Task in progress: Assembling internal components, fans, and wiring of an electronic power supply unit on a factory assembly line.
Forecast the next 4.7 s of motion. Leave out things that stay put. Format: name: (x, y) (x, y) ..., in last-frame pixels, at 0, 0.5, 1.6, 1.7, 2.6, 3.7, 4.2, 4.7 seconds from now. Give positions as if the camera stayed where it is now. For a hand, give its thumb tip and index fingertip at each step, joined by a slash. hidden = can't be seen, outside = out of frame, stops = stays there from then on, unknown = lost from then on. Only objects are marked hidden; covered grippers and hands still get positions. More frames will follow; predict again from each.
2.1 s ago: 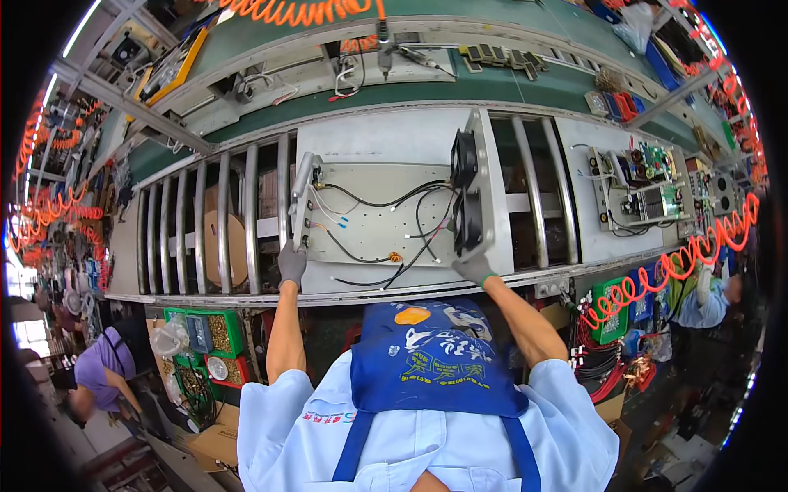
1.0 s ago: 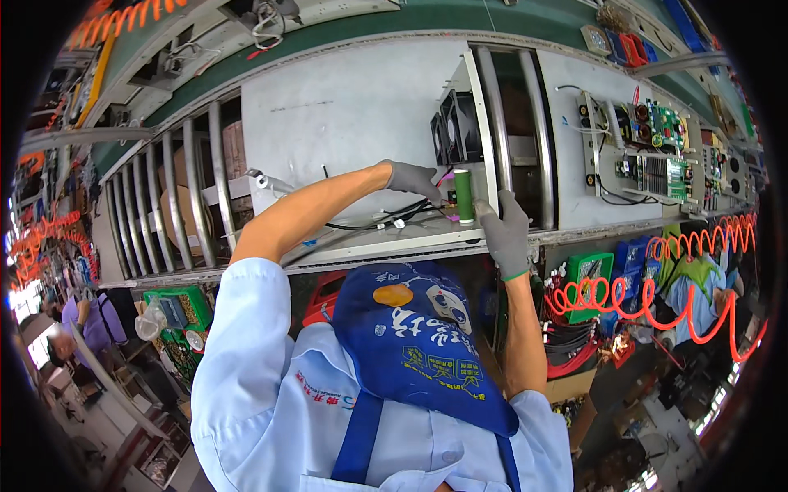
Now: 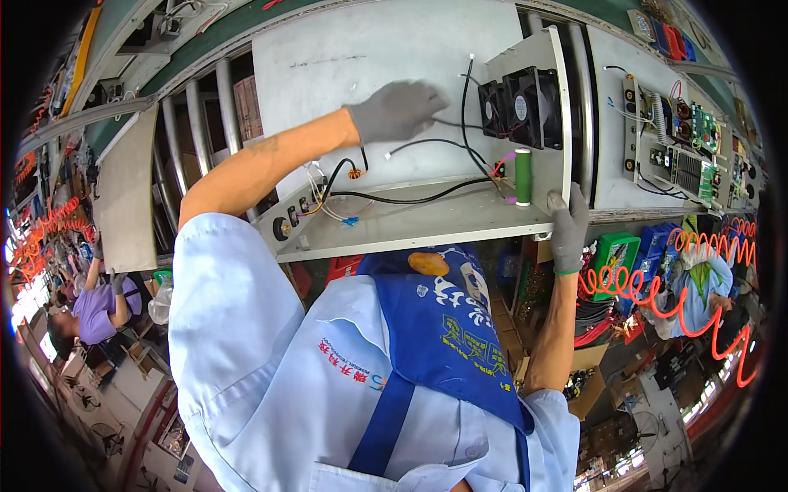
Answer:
grey metal chassis with fans and wiring: (419, 203) (420, 203) (403, 194) (411, 176) (455, 179) (441, 189) (432, 193) (417, 186)
yellow-handled pliers: hidden hidden hidden hidden (608, 242) (616, 261) (540, 265) (496, 230)
left hand: (425, 127)/(441, 102) (341, 223)/(360, 209) (277, 131)/(282, 113) (273, 131)/(282, 115) (430, 199)/(421, 169) (433, 199)/(427, 171) (508, 235)/(505, 219) (502, 202)/(503, 197)
right hand: (552, 196)/(551, 187) (549, 189)/(547, 179) (523, 181)/(535, 166) (523, 177)/(537, 163) (597, 251)/(602, 256) (614, 258)/(611, 260) (531, 277)/(532, 265) (490, 246)/(494, 244)

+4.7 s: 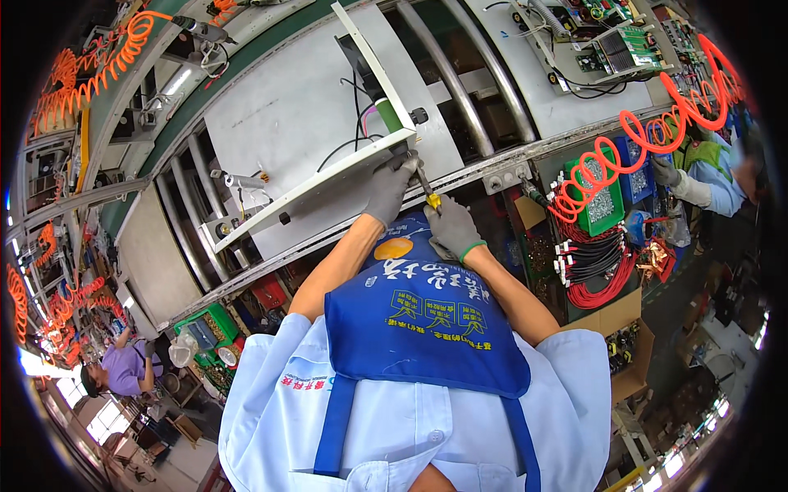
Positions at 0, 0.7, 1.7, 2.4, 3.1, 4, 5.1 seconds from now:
grey metal chassis with fans and wiring: (326, 172) (328, 172) (327, 173) (328, 172) (328, 171) (326, 168) (308, 172)
left hand: (414, 160)/(419, 158) (413, 156)/(417, 150) (414, 158)/(417, 150) (414, 158)/(418, 150) (381, 145)/(372, 128) (390, 144)/(366, 149) (366, 148)/(355, 135)

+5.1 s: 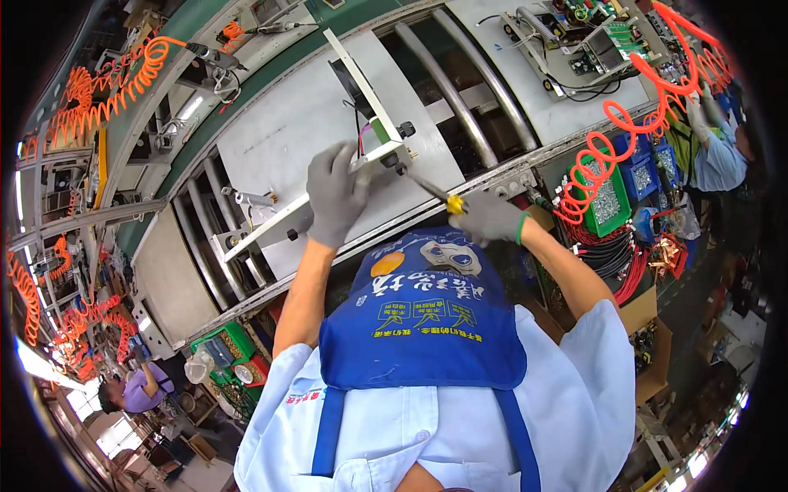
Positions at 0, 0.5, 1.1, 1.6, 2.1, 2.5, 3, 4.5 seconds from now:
grey metal chassis with fans and wiring: (320, 191) (332, 178) stops
yellow-handled pliers: (446, 198) (503, 250) (607, 206) hidden hidden hidden (593, 202) (593, 202)
left hand: (371, 163)/(361, 151) (456, 216)/(462, 218) (370, 271)/(375, 268) (346, 316)/(351, 317) (309, 319)/(310, 317) (378, 263)/(381, 261) (364, 259)/(365, 258) (410, 299)/(404, 295)
right hand: (452, 226)/(463, 230) (500, 273)/(504, 271) (594, 213)/(597, 214) (592, 208)/(595, 221) (568, 268)/(575, 276) (509, 300)/(513, 307) (515, 297)/(511, 305) (526, 221)/(537, 213)

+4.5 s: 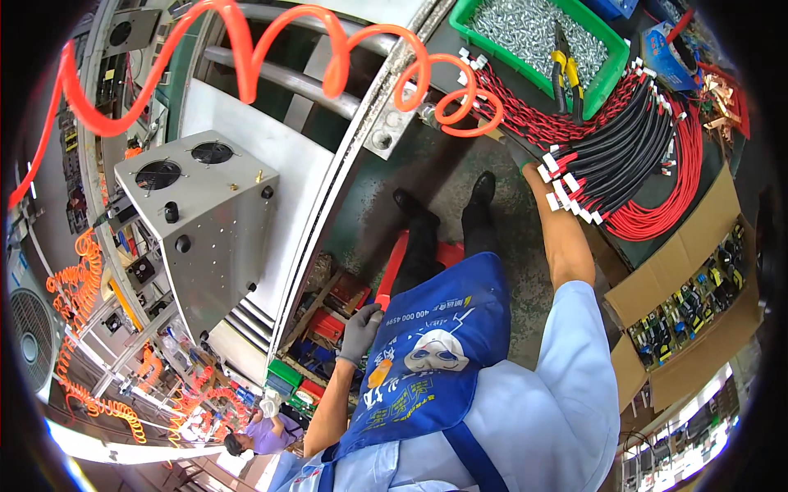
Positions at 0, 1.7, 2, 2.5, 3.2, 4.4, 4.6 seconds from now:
left hand: (379, 314)/(379, 308) (171, 289)/(173, 279) (218, 271)/(225, 260) (251, 370)/(254, 364) (294, 396)/(294, 394) (280, 386)/(280, 383) (283, 383)/(283, 380)
right hand: (512, 135)/(521, 117) (315, 182)/(321, 163) (422, 124)/(437, 105) (462, 130)/(481, 107) (301, 282)/(306, 261) (281, 398)/(282, 396) (283, 395)/(284, 392)

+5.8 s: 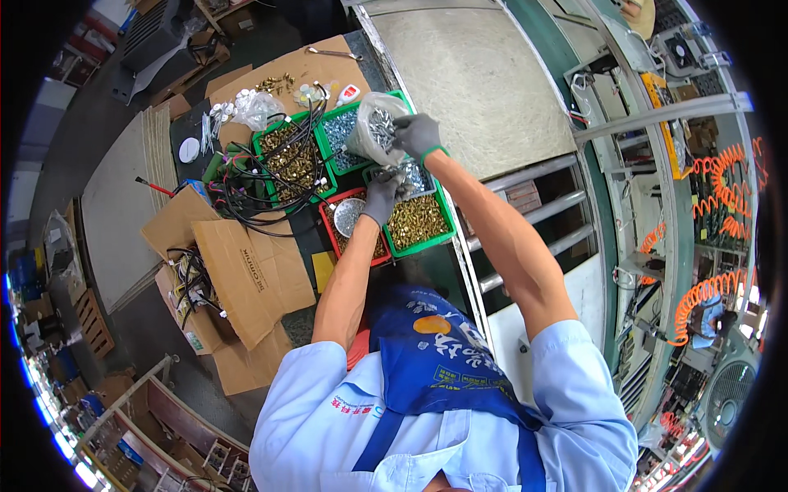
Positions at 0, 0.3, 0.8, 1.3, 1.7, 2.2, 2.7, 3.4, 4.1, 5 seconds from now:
handful of silver screws: (398, 138) (393, 127) (425, 156) (494, 290) (495, 341) (499, 372) (506, 362) hidden hidden hidden
left hand: (399, 174)/(403, 173) (394, 168)/(400, 170) (391, 173)/(398, 172) (386, 169)/(388, 167) (375, 154)/(377, 151) (490, 335)/(488, 336) (499, 352)/(502, 349) (441, 287)/(439, 281) (366, 241)/(355, 232) (351, 236)/(351, 230)
right hand: (397, 127)/(395, 122) (396, 124)/(391, 119) (421, 159)/(415, 152) (496, 282)/(490, 274) (498, 337)/(496, 330) (496, 368)/(498, 363) (496, 363)/(501, 355) (492, 373)/(496, 368) (487, 362)/(489, 357) (469, 373)/(469, 369)

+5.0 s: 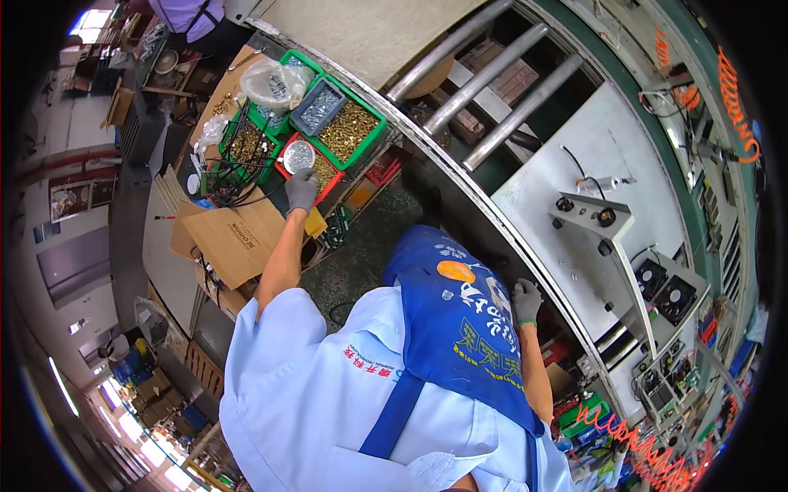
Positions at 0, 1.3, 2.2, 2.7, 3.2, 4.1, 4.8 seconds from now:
pneumatic screwdriver with orange coiled hose: hidden (584, 382) (584, 382) (579, 374) (573, 361) (532, 345) hidden
left hand: (313, 175)/(312, 171) (564, 273)/(566, 266) (561, 266)/(565, 260) (522, 258)/(523, 252) (484, 246)/(488, 238) (298, 170)/(296, 164) (307, 196)/(298, 199)
right hand: (517, 284)/(517, 281) (569, 290)/(571, 285) (565, 301)/(567, 296) (567, 370)/(570, 376) (567, 353)/(569, 354) (522, 357)/(526, 355) (507, 357)/(513, 359)

